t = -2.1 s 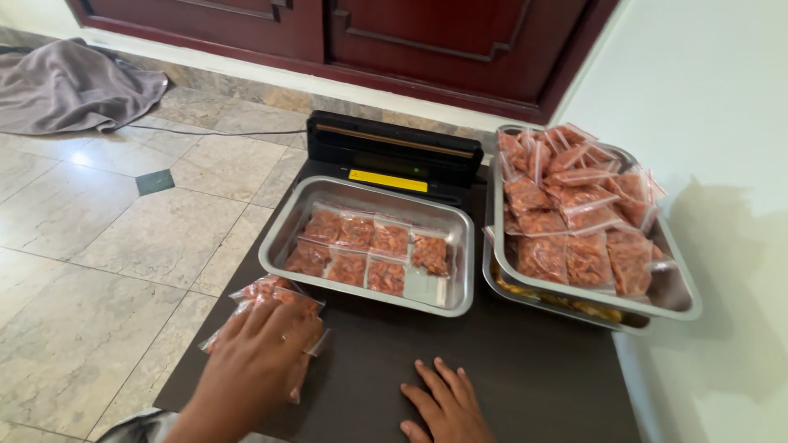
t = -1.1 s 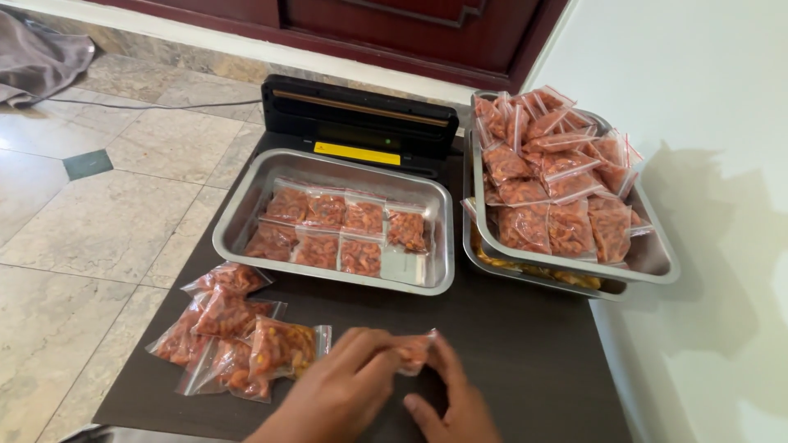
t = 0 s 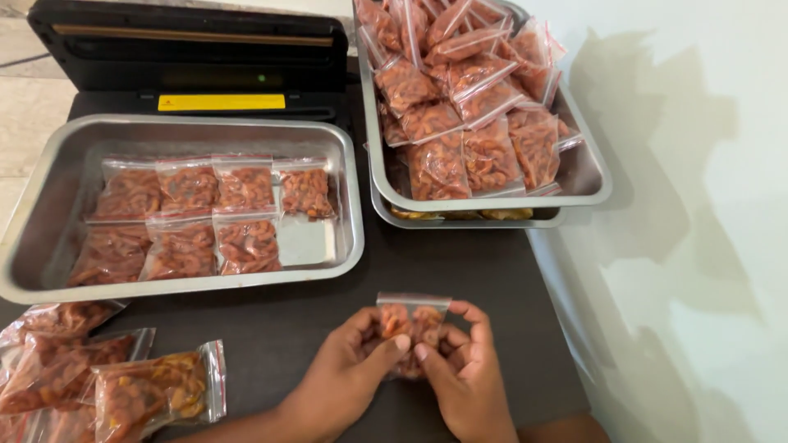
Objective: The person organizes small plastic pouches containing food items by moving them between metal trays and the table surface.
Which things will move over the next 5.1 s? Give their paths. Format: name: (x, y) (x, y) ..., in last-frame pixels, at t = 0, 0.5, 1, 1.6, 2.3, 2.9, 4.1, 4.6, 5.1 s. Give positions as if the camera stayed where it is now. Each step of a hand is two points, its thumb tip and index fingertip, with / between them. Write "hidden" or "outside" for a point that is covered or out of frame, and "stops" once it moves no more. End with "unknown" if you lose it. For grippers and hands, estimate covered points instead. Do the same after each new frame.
small pouch of red food: (410, 332) (399, 344) (398, 340) (423, 329) (435, 298) (497, 269) stops
pouch of yellow-orange food: (156, 391) (156, 391) (156, 391) (156, 391) (156, 391) (156, 391) (156, 391) (287, 370) (365, 326)
left hand: (404, 338)/(400, 338) (393, 347)/(386, 301) (391, 340)/(380, 290) (385, 337)/(365, 290) (394, 362)/(395, 364) (402, 371)/(402, 373) unknown
right hand: (421, 347)/(443, 306) (426, 361)/(421, 350) (419, 363)/(426, 324) (439, 336)/(449, 309) (414, 391)/(436, 323) (467, 341)/(495, 286) outside/(241, 396) (362, 388)/(346, 372) (351, 386)/(353, 357)

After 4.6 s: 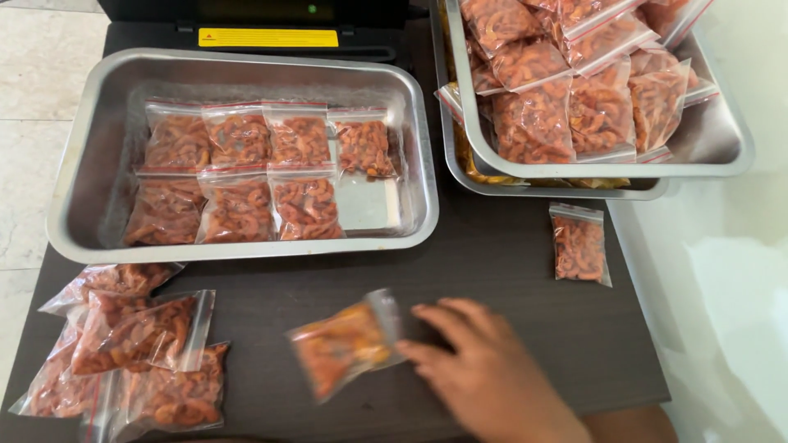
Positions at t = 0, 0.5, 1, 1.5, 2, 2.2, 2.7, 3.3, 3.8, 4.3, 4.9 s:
small pouch of red food: (579, 246) (579, 246) (579, 246) (579, 246) (579, 246) (579, 246) (579, 246) (579, 246) (579, 246) (599, 241) (595, 246)
pouch of yellow-orange food: (346, 343) (436, 303) (474, 307) (472, 307) (464, 306) (465, 314) (469, 318) (478, 311) (473, 314) (474, 319) (481, 302)
right hand: (422, 365)/(405, 347) (417, 367)/(417, 334) (469, 356)/(478, 335) (479, 337)/(471, 324) (469, 345)/(462, 304) (475, 342)/(470, 301) (470, 348)/(465, 313) (466, 359)/(467, 353) (488, 364)/(495, 333) (557, 313)/(583, 272) (439, 420)/(461, 350)

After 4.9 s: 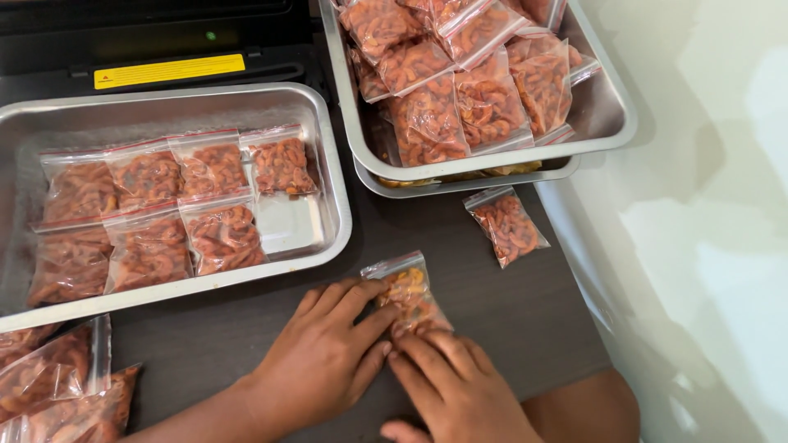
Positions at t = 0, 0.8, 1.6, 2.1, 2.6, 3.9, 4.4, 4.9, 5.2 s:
pouch of yellow-orange food: (408, 299) (453, 246) (453, 247) (446, 239) (445, 230) stops
zip pouch of red food: (80, 416) (80, 416) (80, 416) (80, 416) (80, 416) (80, 416) (161, 390) (366, 298) (352, 288)
pouch of dark red food: (49, 372) (49, 372) (49, 372) (49, 372) (49, 372) (49, 372) (105, 347) (170, 334) (170, 334)
left hand: (388, 345)/(398, 309) (399, 361)/(402, 288) (397, 363)/(405, 289) (398, 367)/(406, 292) (395, 374)/(410, 301) unknown
right hand: (379, 423)/(396, 350) (417, 342)/(435, 282) (481, 302)/(501, 248) (443, 338)/(447, 285) (442, 327)/(442, 280) (243, 440)/(184, 387) (219, 417)/(181, 390) (371, 371)/(384, 312) (371, 381)/(385, 328)

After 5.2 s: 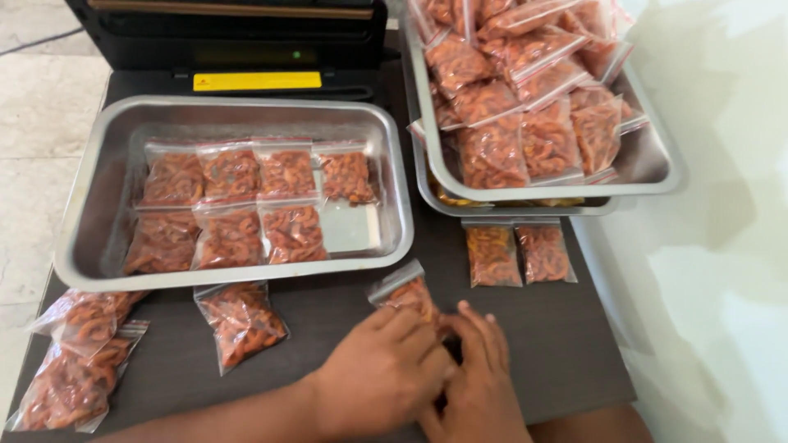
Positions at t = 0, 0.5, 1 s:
zip pouch of red food: (405, 297) (427, 302) (422, 301)
left hand: (445, 365)/(430, 365) (428, 338)/(425, 311) (426, 342)/(433, 301)
right hand: (416, 386)/(431, 338) (440, 364)/(432, 344) (429, 363)/(432, 326)

